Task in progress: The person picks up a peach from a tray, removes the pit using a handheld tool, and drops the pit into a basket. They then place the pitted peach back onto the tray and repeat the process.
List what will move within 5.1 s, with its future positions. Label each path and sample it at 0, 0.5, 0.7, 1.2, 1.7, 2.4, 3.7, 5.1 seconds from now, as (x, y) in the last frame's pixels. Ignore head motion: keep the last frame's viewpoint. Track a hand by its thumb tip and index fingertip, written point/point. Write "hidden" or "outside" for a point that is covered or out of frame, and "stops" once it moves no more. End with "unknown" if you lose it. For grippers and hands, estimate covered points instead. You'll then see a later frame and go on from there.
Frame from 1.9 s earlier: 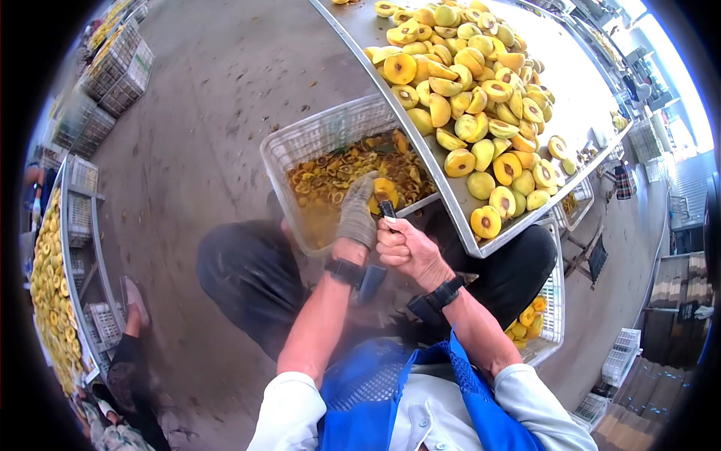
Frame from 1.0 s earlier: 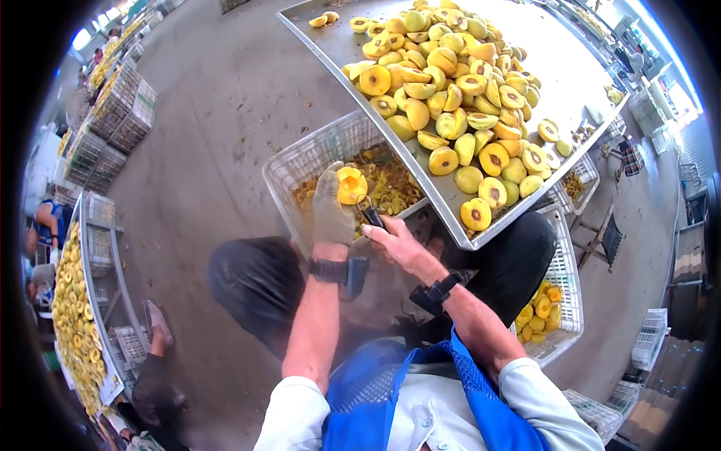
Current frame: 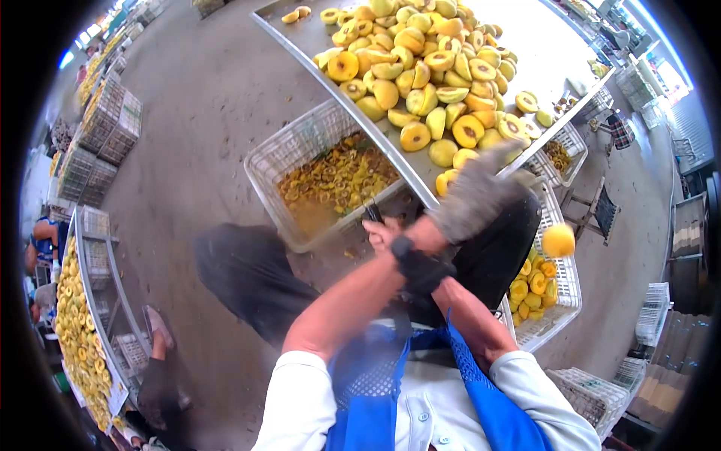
black-handled pitting tool: (373, 213) (369, 224) (366, 225) hidden hidden hidden (421, 148) (364, 177)
yellow peach half: hidden hidden hidden hidden hidden hidden (388, 153) (347, 158)
left hand: (520, 171)/(512, 142) (419, 140)/(422, 117) (422, 142)/(424, 120) (454, 183)/(472, 166) (450, 174)/(456, 155) (454, 101)/(459, 79) (377, 164)/(369, 129) (349, 158)/(339, 141)
right hand: (364, 220)/(375, 231) (361, 231)/(369, 237) (360, 232)/(366, 239) (361, 230)/(363, 235) (368, 222)/(370, 230) (364, 227)/(370, 235) (404, 153)/(405, 153) (365, 188)/(377, 185)

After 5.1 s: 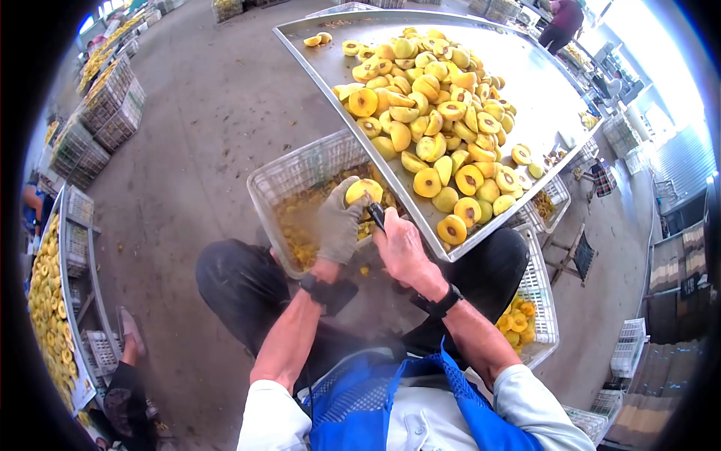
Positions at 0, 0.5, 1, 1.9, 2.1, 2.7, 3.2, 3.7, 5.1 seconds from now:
black-handled pitting tool: (377, 214) (372, 222) (368, 228) (380, 233) (378, 235) (380, 225) (372, 229) hidden (411, 239)
yellow peach half: (364, 194) (362, 203) (362, 213) (372, 215) (371, 218) (357, 219) (337, 208) (548, 263) hidden
left hand: (367, 194)/(358, 176) (364, 203)/(360, 182) (362, 214)/(362, 194) (368, 220)/(369, 198) (370, 221)/(370, 201) (351, 213)/(358, 202) (329, 203)/(333, 193) (484, 198)/(475, 168) (395, 167)/(396, 150)
right hand: (377, 225)/(388, 223) (374, 236)/(382, 233) (374, 242)/(383, 239) (376, 243)/(385, 253) (373, 246)/(385, 253) (381, 228)/(383, 240) (365, 234)/(369, 244) (358, 259)/(357, 264) (402, 244)/(406, 251)

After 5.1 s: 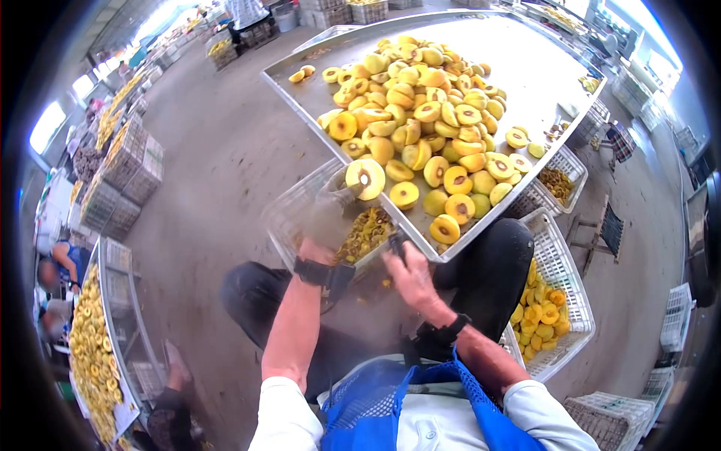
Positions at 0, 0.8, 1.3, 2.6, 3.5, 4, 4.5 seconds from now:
black-handled pitting tool: (397, 246) (386, 222) (384, 224) (382, 240) (377, 238) (373, 239) (358, 238)
yellow peach half: (365, 178) (358, 209) (358, 214) (365, 221) (363, 220) (360, 220) (349, 225)
left hand: (359, 183)/(362, 166) (361, 207)/(351, 188) (364, 212)/(350, 194) (367, 223)/(353, 201) (361, 227)/(356, 203) (357, 224)/(352, 201) (343, 217)/(350, 203)
right hand: (387, 252)/(395, 258) (375, 227)/(389, 227) (381, 232)/(393, 231) (384, 254)/(396, 248) (379, 252)/(393, 251) (370, 249)/(385, 249) (357, 250)/(372, 254)

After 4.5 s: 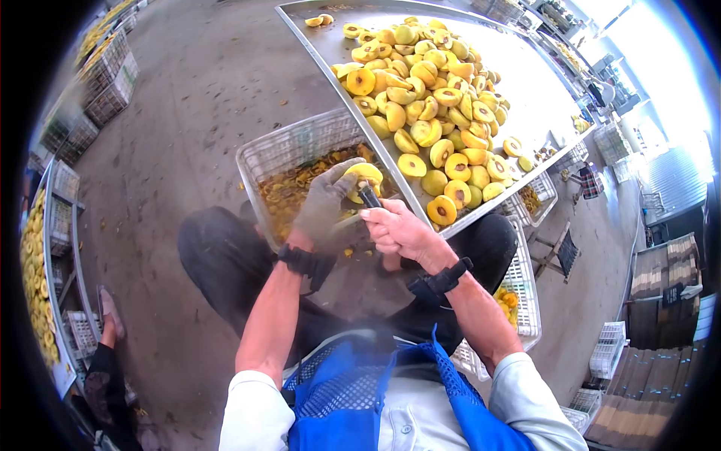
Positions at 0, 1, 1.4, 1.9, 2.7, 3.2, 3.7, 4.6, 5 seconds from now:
black-handled pitting tool: (368, 197) (359, 204) (355, 226) (356, 238) (381, 222) (399, 211) (401, 190) (389, 200) (393, 200)
yellow peach half: (363, 182) (319, 161) (499, 188) hidden hidden hidden hidden hidden hidden
yellow peach half: (457, 167) (457, 167) (457, 167) (457, 167) (463, 174) (384, 150) (371, 172) (377, 184) (378, 182)
left hand: (360, 171)/(367, 158) (319, 155)/(311, 143) (497, 180)/(493, 162) (462, 162)/(471, 142) (462, 172)/(465, 157) (391, 147)/(390, 134) (382, 170)/(372, 145) (383, 182)/(373, 159) (385, 187)/(376, 159)
right hand: (363, 210)/(380, 217) (349, 211)/(355, 215) (345, 233)/(347, 236) (348, 238)/(350, 246) (365, 238)/(358, 240) (392, 220)/(394, 212) (395, 198)/(408, 195) (391, 213)/(402, 210) (393, 212)/(402, 215)

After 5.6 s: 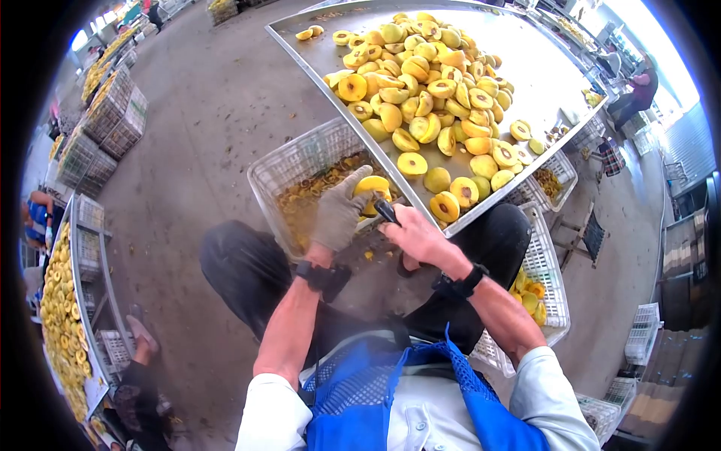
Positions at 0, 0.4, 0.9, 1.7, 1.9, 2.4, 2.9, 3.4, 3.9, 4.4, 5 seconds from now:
black-handled pitting tool: (385, 211) (382, 208) (373, 210) (363, 211) (370, 219) (365, 233) (367, 236) (369, 240) (372, 244) (373, 243) (382, 229)
yellow peach half: (373, 194) (375, 188) (366, 194) (322, 175) (324, 179) (524, 205) hidden hidden hidden hidden hidden
yellow peach half: hidden hidden hidden hidden hidden hidden hidden hidden hidden (450, 168) (409, 147)
left hand: (370, 191)/(368, 167) (373, 187)/(370, 161) (363, 189)/(366, 171) (318, 174)/(310, 158) (319, 177)/(311, 165) (515, 202)/(516, 172) (429, 139)/(426, 120) (443, 155)/(451, 137) (441, 178)/(442, 161) (444, 180)/(446, 156) (407, 140)/(405, 129)
right hand: (383, 226)/(396, 229) (378, 219)/(389, 227) (369, 223)/(386, 227) (356, 215)/(367, 222) (361, 227)/(371, 232) (364, 246)/(363, 247) (356, 247)/(359, 249) (357, 246)/(363, 252) (361, 249)/(362, 249) (360, 249)/(367, 250) (371, 236)/(372, 240)

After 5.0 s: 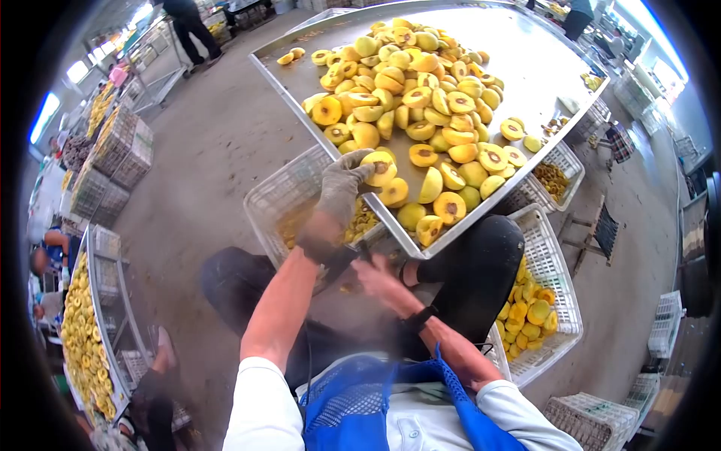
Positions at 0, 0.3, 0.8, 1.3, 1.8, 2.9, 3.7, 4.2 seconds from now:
black-handled pitting tool: (365, 251) (374, 226) (367, 220) (363, 220) (365, 226) (355, 239) (353, 246) (352, 249)
yellow peach half: (379, 168) (336, 190) (340, 206) (340, 207) (342, 213) (335, 225) (340, 230) (342, 233)
left hand: (374, 162)/(374, 150) (335, 190)/(334, 173) (341, 205)/(334, 186) (342, 209)/(329, 190) (344, 209)/(333, 196) (338, 221)/(329, 208) (338, 228)/(333, 210) (342, 232)/(337, 211)
right hand: (355, 260)/(356, 263) (364, 234)/(371, 236) (359, 227)/(373, 225) (356, 229)/(371, 229) (362, 237)/(372, 230) (353, 248)/(362, 243) (353, 264)/(361, 257) (346, 261)/(361, 262)

